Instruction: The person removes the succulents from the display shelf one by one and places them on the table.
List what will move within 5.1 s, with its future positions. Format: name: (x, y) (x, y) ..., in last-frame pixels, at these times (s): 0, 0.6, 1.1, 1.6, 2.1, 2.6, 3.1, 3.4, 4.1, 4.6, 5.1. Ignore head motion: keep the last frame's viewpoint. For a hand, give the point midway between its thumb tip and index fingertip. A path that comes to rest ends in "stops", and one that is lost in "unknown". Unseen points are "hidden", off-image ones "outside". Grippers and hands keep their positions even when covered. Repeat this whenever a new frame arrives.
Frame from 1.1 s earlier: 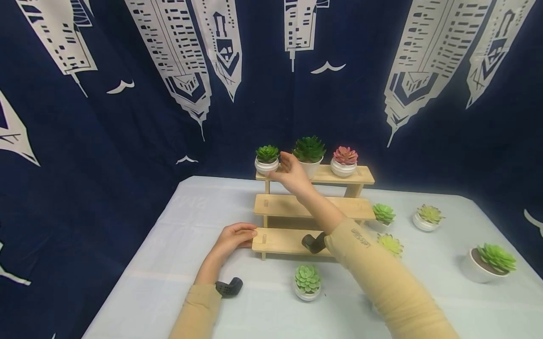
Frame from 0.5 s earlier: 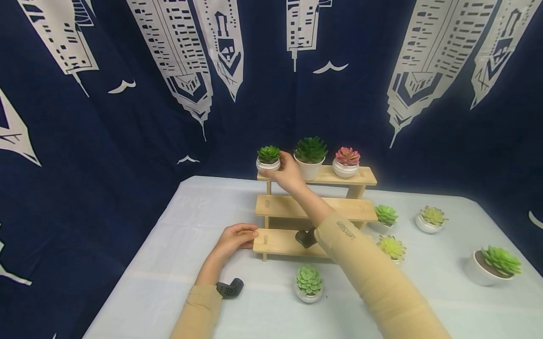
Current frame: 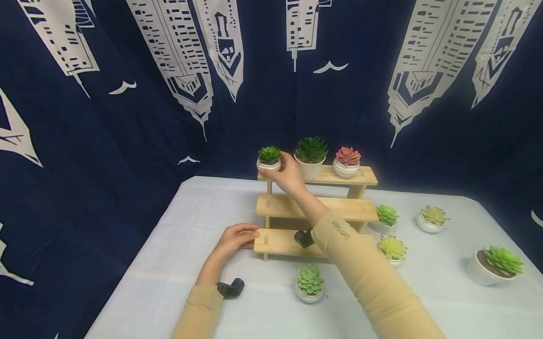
small dark green succulent in ribbed white pot: (269, 161) (270, 169) (302, 178) (343, 188) (382, 202) (418, 216) (440, 228) (447, 234) (442, 238) stops
right hand: (275, 161) (277, 169) (308, 179) (348, 191) (390, 203) (427, 216) (450, 229) (458, 236) (452, 241) (448, 244) (449, 247)

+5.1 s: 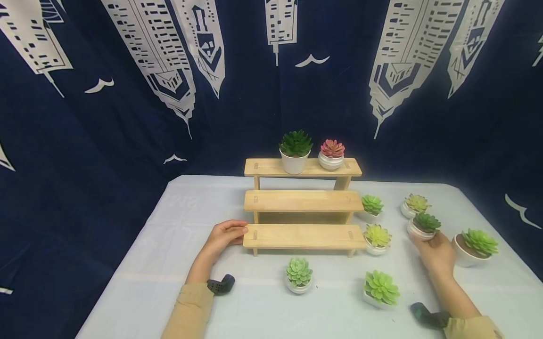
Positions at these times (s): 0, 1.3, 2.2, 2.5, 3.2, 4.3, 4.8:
large dark green succulent in white pot: (295, 152) (295, 152) (295, 152) (295, 152) (295, 152) (297, 154) (308, 161)
right hand: (431, 232) (412, 212) (356, 169) (340, 163) (315, 159) (302, 158) (310, 165)

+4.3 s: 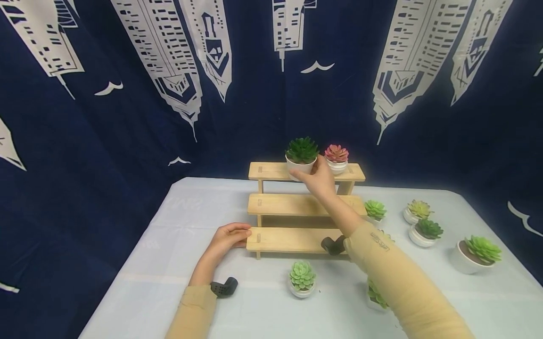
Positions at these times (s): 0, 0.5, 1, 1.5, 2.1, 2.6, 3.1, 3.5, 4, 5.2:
large dark green succulent in white pot: (301, 158) (312, 166) (345, 174) (394, 194) (442, 229) (466, 254) (476, 269) (473, 277) stops
right hand: (307, 162) (315, 169) (348, 178) (393, 196) (438, 228) (461, 249) (472, 266) (469, 274) (467, 270) (489, 237)

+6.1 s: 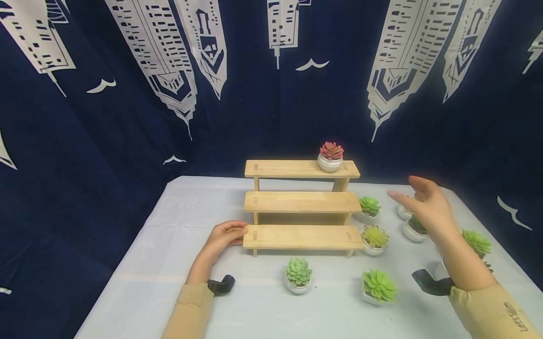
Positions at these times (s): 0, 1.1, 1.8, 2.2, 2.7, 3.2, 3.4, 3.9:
pink succulent in ribbed white pot: (330, 156) (330, 156) (330, 156) (340, 159) (364, 171) (398, 187) (412, 198) (445, 234)
right hand: (408, 184) (347, 156) (338, 158) (346, 160) (371, 172) (405, 187) (418, 197) (452, 233)

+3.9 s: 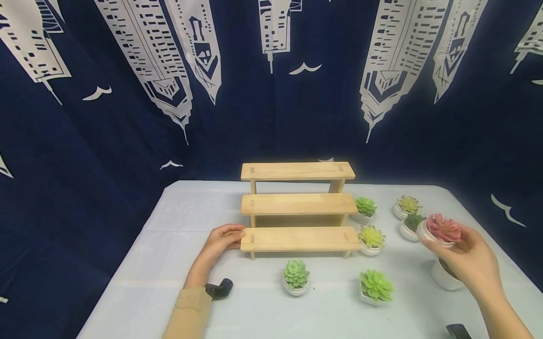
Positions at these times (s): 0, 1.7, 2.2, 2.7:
pink succulent in ribbed white pot: (440, 233) hidden hidden (475, 307)

